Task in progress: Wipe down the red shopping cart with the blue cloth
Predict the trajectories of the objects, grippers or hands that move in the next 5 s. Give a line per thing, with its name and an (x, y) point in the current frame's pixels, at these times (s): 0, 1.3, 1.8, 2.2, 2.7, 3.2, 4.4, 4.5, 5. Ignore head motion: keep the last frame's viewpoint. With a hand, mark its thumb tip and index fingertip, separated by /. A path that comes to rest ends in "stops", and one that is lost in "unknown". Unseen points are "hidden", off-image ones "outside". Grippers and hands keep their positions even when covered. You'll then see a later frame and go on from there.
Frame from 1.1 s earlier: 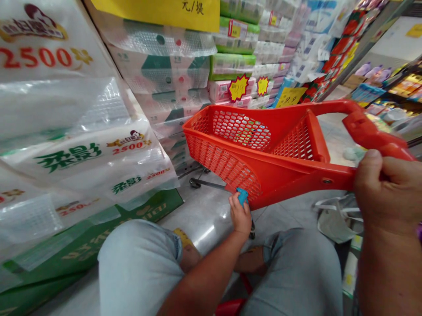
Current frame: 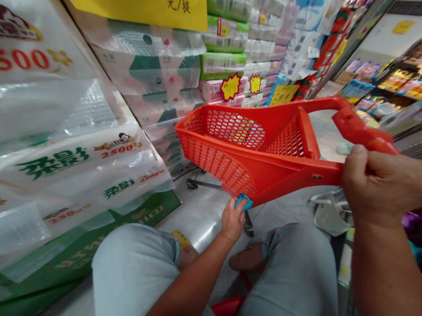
blue cloth: (244, 202) (245, 193) (246, 189) (245, 191) (253, 193) (241, 186) (237, 194) (229, 192) (233, 189)
left hand: (241, 210)/(245, 198) (241, 202)/(246, 190) (242, 200)/(247, 187) (242, 200)/(247, 187) (247, 199)/(254, 189) (239, 195)/(242, 183) (233, 200)/(235, 189) (230, 200)/(233, 190) (231, 194)/(233, 184)

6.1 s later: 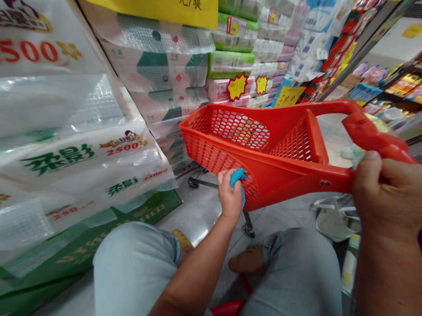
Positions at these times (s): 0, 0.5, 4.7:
blue cloth: (238, 179) (245, 181) (209, 156)
left hand: (236, 184)/(238, 174) (238, 184)/(241, 172) (210, 166)/(209, 153)

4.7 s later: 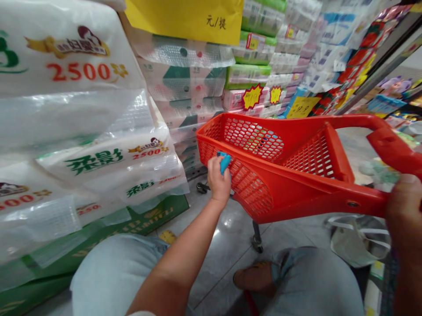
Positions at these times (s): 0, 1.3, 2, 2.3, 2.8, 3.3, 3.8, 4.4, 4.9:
blue cloth: (224, 162) (225, 178) (233, 175) (245, 182) (224, 181) (227, 187) (236, 196) (225, 200) (230, 207)
left hand: (225, 172)/(225, 159) (226, 185)/(225, 175) (235, 181)/(234, 169) (236, 187)/(236, 175) (229, 189)/(226, 177) (228, 195)/(226, 184) (229, 203)/(228, 192) (226, 207)/(226, 196) (229, 214)/(227, 202)

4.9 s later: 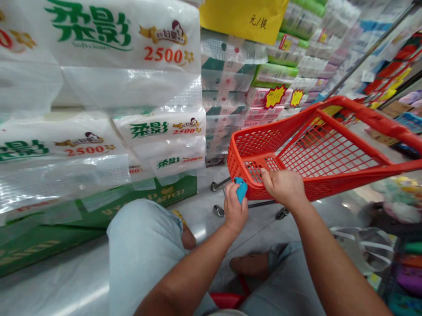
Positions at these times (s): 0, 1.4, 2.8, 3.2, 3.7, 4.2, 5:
blue cloth: (241, 190) (247, 179) (239, 176) (247, 176) (256, 169) (245, 187) (255, 190)
left hand: (239, 196)/(239, 185) (248, 180)/(245, 170) (239, 171)/(234, 165) (250, 183)/(247, 171) (254, 178)/(252, 167) (249, 185)/(252, 176) (257, 184)/(259, 178)
right hand: (262, 170)/(270, 181) (284, 155)/(283, 165) (271, 174)/(277, 188) (263, 171)/(268, 188) (268, 172)/(275, 179) (285, 185)/(293, 197) (271, 164)/(274, 173)

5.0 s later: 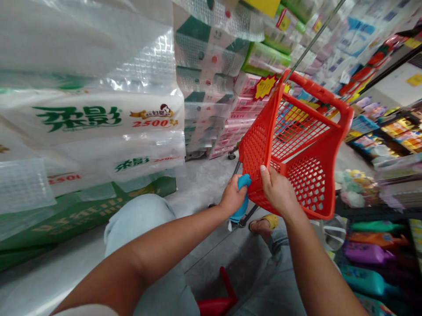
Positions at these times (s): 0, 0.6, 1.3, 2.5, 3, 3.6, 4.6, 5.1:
red shopping cart: (290, 154) (287, 156) (278, 151) (295, 157) (295, 156) (288, 153) (280, 152) (279, 153)
blue cloth: (242, 192) (274, 198) (278, 195) (277, 197) (273, 180) (252, 181) (255, 181) (253, 157)
left hand: (244, 186)/(246, 179) (266, 207)/(273, 192) (273, 203)/(276, 188) (267, 197)/(278, 188) (263, 183)/(274, 172) (250, 190)/(254, 181) (254, 177)/(253, 168) (248, 158)/(253, 148)
right hand: (261, 167)/(262, 175) (282, 202)/(283, 209) (291, 187)/(287, 202) (306, 196)/(293, 205) (311, 199)/(298, 210) (310, 195)/(301, 209) (309, 199)/(306, 217) (288, 167)/(283, 181)

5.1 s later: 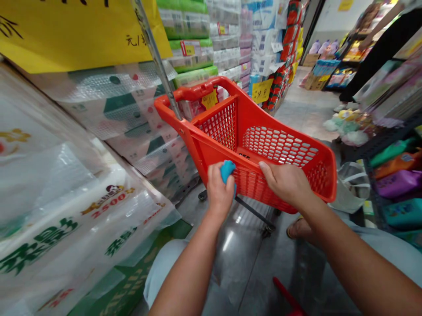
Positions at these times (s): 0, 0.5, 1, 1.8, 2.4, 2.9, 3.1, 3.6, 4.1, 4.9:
red shopping cart: (247, 154) (247, 157) (248, 159) (245, 158) (243, 156) (246, 158) (250, 158) (251, 163) (250, 164) (253, 164)
blue cloth: (228, 170) (240, 177) (211, 180) (229, 195) (244, 203) (232, 211) (227, 198) (198, 171) (200, 162) (219, 181)
left hand: (224, 174)/(223, 164) (234, 183)/(236, 171) (212, 191)/(211, 177) (227, 201)/(229, 191) (244, 209)/(245, 202) (226, 193)/(225, 195) (215, 181)/(209, 180) (200, 174)/(195, 164) (203, 168)/(197, 151) (210, 188)/(213, 177)
right hand: (259, 164)/(268, 174) (271, 171)/(279, 179) (273, 170)/(281, 180) (273, 169)/(280, 179) (272, 169)/(278, 178) (272, 170)/(280, 179) (272, 171)/(278, 177) (271, 175)/(279, 181) (267, 178)/(274, 182) (281, 173)/(285, 180)

